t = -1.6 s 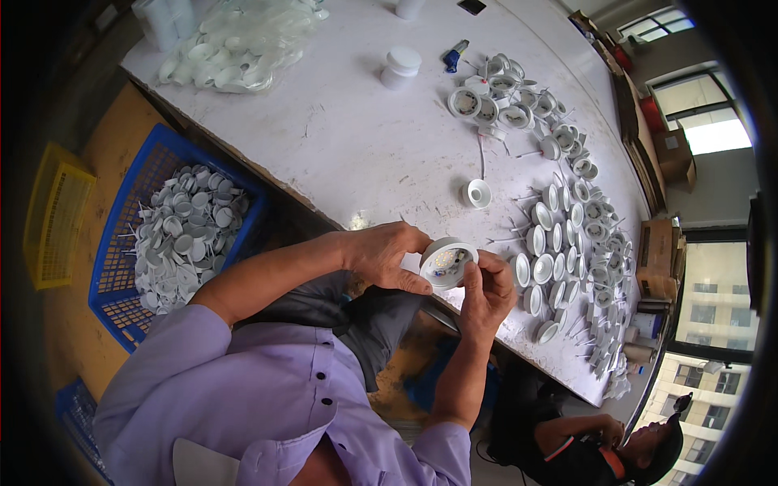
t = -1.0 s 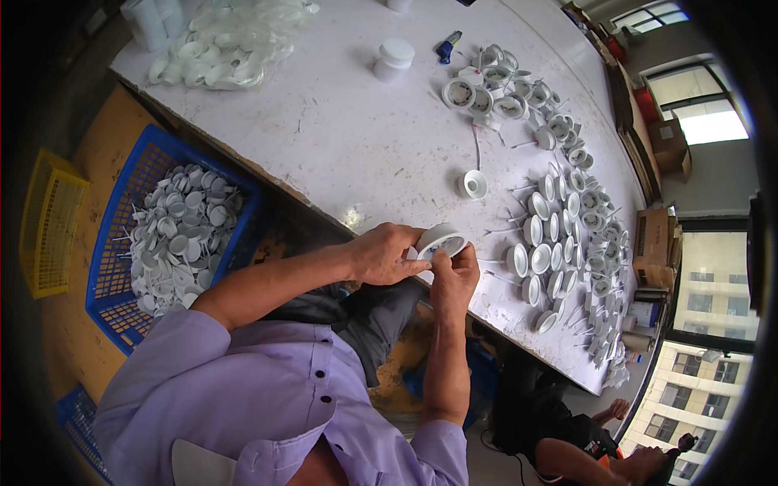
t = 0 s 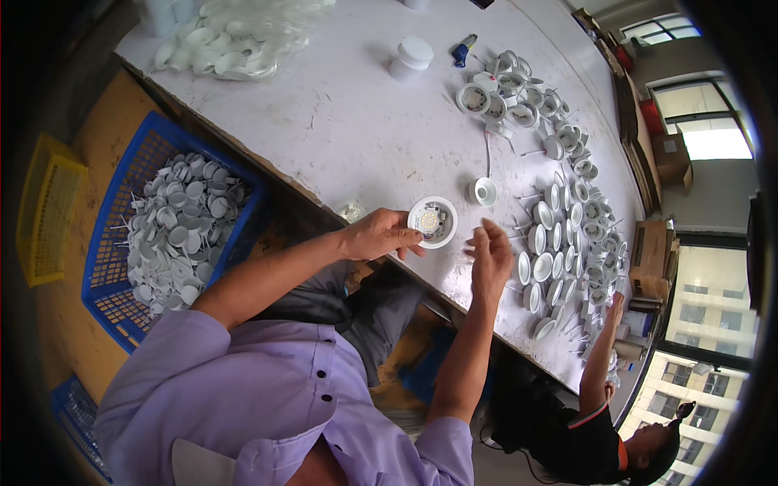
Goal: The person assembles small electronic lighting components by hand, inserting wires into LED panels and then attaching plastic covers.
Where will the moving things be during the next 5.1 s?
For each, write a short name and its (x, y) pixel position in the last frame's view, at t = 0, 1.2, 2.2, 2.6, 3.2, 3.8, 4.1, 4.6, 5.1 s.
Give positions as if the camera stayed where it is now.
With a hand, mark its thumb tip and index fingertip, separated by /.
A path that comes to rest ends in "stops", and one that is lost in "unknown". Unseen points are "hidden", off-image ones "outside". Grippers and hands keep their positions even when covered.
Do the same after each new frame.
white round LED housing with wire: (432, 222) (422, 218) (430, 234) (429, 241) (434, 247) (496, 299) (522, 319) (535, 313) (534, 314)
white plastic reflector cup: (484, 191) (491, 194) (430, 234) (429, 241) (434, 247) (497, 299) (522, 319) (535, 313) (534, 314)
left hand: (420, 238)/(426, 239) (410, 229)/(419, 230) (420, 240)/(425, 238) (420, 246)/(423, 241) (423, 249)/(421, 251) (463, 289)/(457, 286) (458, 301)/(456, 296) (439, 298)/(441, 294) (423, 291)/(427, 284)
right hand: (475, 229)/(483, 222) (477, 206)/(503, 189) (438, 239)/(441, 224) (438, 239)/(440, 232) (443, 246)/(446, 244) (478, 303)/(507, 291) (514, 317)/(527, 319) (527, 315)/(534, 323) (552, 185)/(569, 182)

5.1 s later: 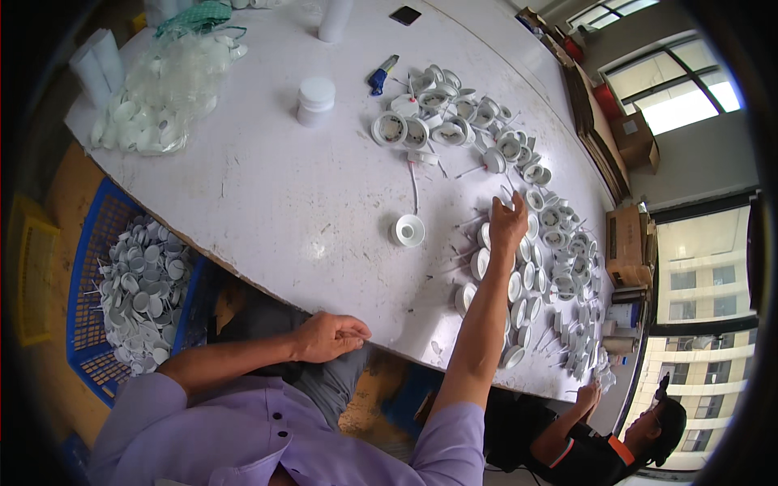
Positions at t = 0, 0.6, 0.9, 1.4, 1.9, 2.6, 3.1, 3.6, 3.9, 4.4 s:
white round LED housing with wire: (494, 160) (515, 176) (434, 272) (352, 315) (354, 309) (352, 273) (323, 250) (383, 236) (424, 245) (413, 248)
white plastic reflector cup: (410, 230) (410, 230) (410, 230) (410, 230) (410, 230) (410, 230) (402, 237) (446, 230) (435, 240) (419, 247)
left hand: (359, 344)/(365, 335) (374, 314)/(386, 285) (406, 295)/(416, 252) (327, 335)/(350, 306) (338, 317)/(349, 304) (347, 276)/(352, 268) (319, 254)/(321, 250) (377, 241)/(368, 241) (419, 249)/(405, 251) (407, 253)/(403, 249)
right hand: (496, 202)/(516, 195) (508, 185)/(521, 188) (422, 284)/(436, 288) (340, 357)/(411, 306) (334, 326)/(381, 313) (339, 291)/(389, 262) (390, 248)/(415, 226) (425, 251)/(452, 224) (420, 269)/(451, 217) (438, 248)/(434, 234)

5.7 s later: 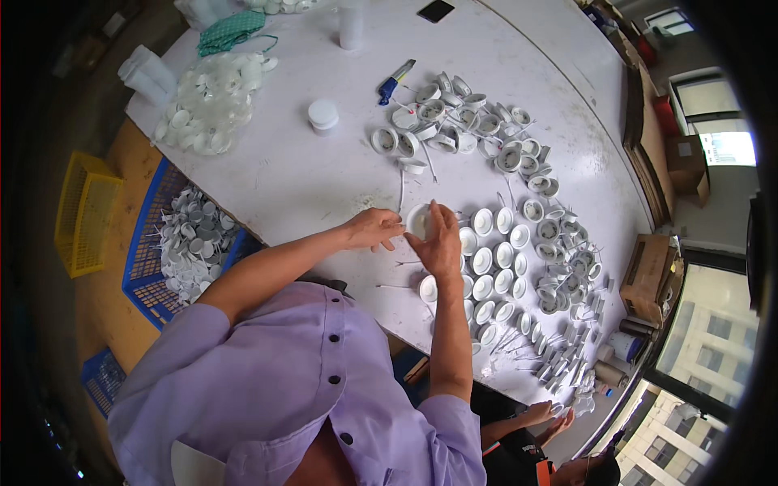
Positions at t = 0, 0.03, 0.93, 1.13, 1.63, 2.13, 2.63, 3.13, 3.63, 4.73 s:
white round LED housing with wire: (422, 222) (434, 218) (488, 199) stops
white round LED housing with wire: hidden hidden (512, 162) (527, 163) (467, 219) (385, 260) (328, 220) (328, 220) (335, 221) (354, 233)
white plastic reflector cup: (422, 222) (434, 218) (487, 199) stops
white plastic reflector cup: hidden hidden (386, 227) (386, 227) (386, 227) (386, 227) (386, 227) (389, 227) (395, 225) (357, 233)
left hand: (396, 235)/(392, 230) (399, 233)/(397, 227) (373, 248)/(376, 246) (374, 250)/(375, 245) (437, 236)/(449, 194) (367, 266)/(384, 261) (324, 232)/(333, 230) (325, 231)/(329, 232) (332, 232)/(338, 232) (349, 240)/(354, 239)
right hand: (405, 238)/(429, 204) (419, 231)/(443, 199) (514, 168)/(521, 171) (532, 171)/(532, 175) (484, 219)/(483, 212) (407, 250)/(407, 236) (406, 230)/(421, 216) (382, 240)/(402, 216) (389, 237)/(409, 218) (370, 233)/(376, 223)

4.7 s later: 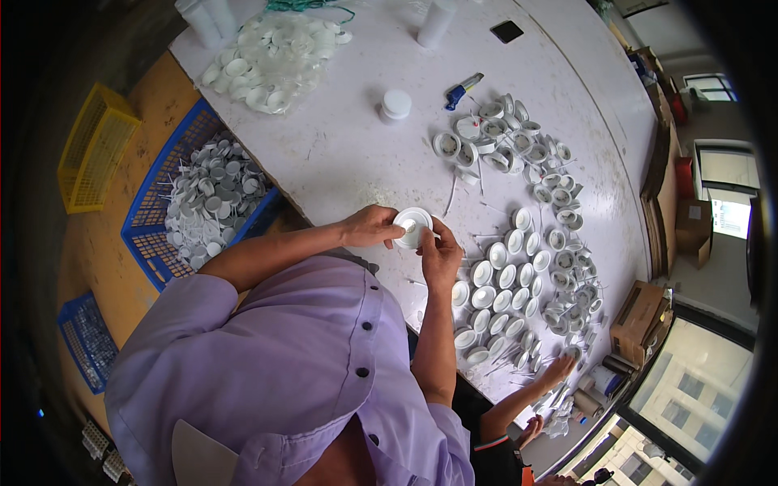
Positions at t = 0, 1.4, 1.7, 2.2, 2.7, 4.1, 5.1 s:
white round LED housing with wire: (412, 227) (448, 235) (491, 223) (499, 218) stops
white round LED housing with wire: hidden (557, 238) (557, 238) (557, 238) (554, 240) (439, 246) (432, 255)
white plastic reflector cup: (412, 227) (447, 235) (490, 223) (498, 218) stops
left hand: (402, 232)/(403, 232) (435, 238)/(427, 235) (444, 246)/(443, 229) (432, 264)/(433, 259) (420, 254)/(422, 252) (424, 248)/(424, 247) (415, 247)/(421, 251)
right hand: (424, 230)/(428, 222) (432, 248)/(461, 217) (480, 233)/(498, 208) (492, 227)/(508, 206) (547, 231)/(560, 239) (426, 270)/(464, 232) (423, 275)/(457, 240)

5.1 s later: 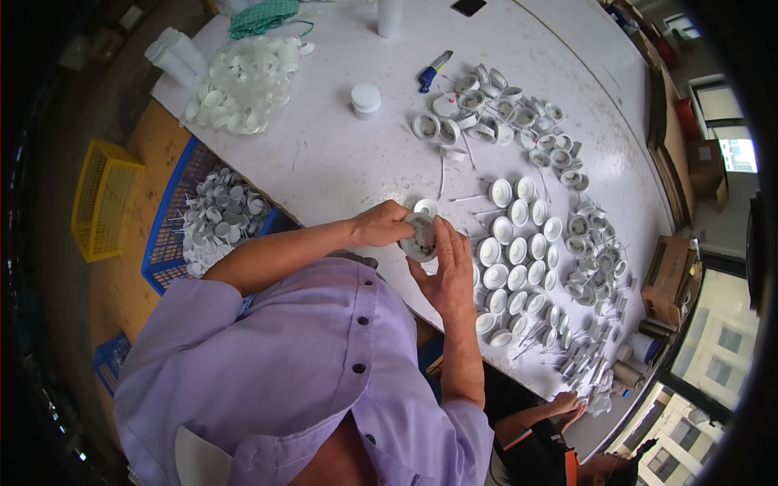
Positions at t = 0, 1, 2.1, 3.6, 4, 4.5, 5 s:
white round LED housing with wire: (419, 237) (373, 214) (392, 212) (456, 232) (485, 218) stops
white plastic reflector cup: (425, 208) (427, 213) (396, 213) (456, 232) (485, 218) stops
left hand: (406, 233)/(414, 237) (365, 218)/(367, 224) (388, 216)/(388, 221) (447, 236)/(440, 238) (444, 252)/(439, 236) (436, 257)/(434, 228) (410, 256)/(409, 247)
right hand: (417, 260)/(440, 217) (422, 226)/(445, 204) (390, 234)/(411, 199) (445, 246)/(469, 218) (476, 232)/(493, 206) (478, 231)/(489, 205) (441, 156)/(467, 149)

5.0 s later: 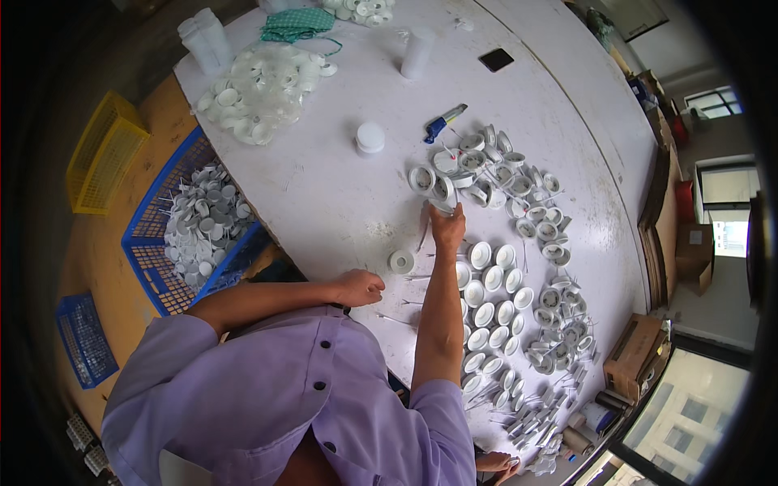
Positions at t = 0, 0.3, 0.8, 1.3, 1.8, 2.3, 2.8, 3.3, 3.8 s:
white round LED housing with wire: (444, 207) (440, 226) (407, 278) (381, 277) (383, 283) (364, 284) (354, 256) (361, 252) (371, 257)
white plastic reflector cup: (402, 261) (402, 261) (402, 261) (402, 261) (402, 261) (402, 261) (402, 262) (411, 260) (374, 257)
left hand: (377, 300)/(378, 291) (398, 256)/(401, 238) (395, 272)/(395, 276) (374, 268)/(375, 268) (377, 273)/(374, 274) (358, 279)/(353, 285) (347, 256)/(346, 262) (355, 252)/(356, 256) (365, 256)/(368, 258)
right hand: (428, 206)/(455, 203) (424, 237)/(465, 220) (401, 297)/(437, 261) (367, 291)/(408, 259) (370, 294)/(411, 269) (352, 296)/(388, 267) (394, 270)/(422, 256) (399, 271)/(426, 257) (363, 275)/(394, 242)

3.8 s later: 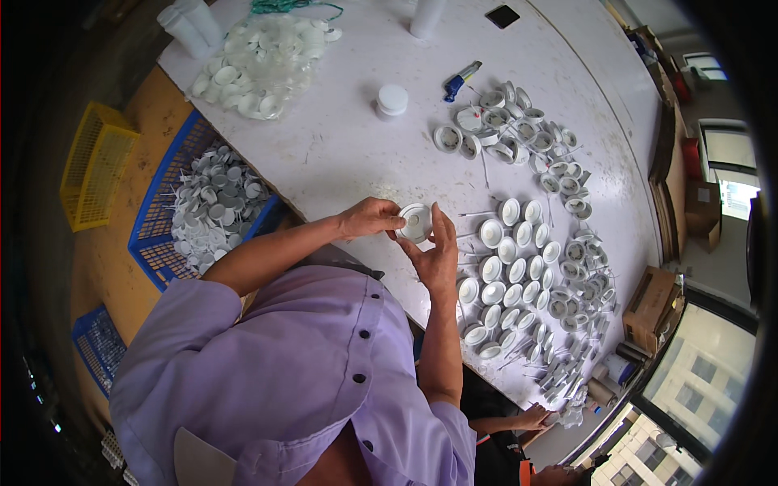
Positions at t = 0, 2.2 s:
white round LED housing with wire: (415, 224) (470, 249)
white plastic reflector cup: (416, 224) (471, 250)
left hand: (404, 223)/(405, 224) (428, 238)/(449, 217)
right hand: (404, 242)/(434, 207) (461, 262)/(482, 243)

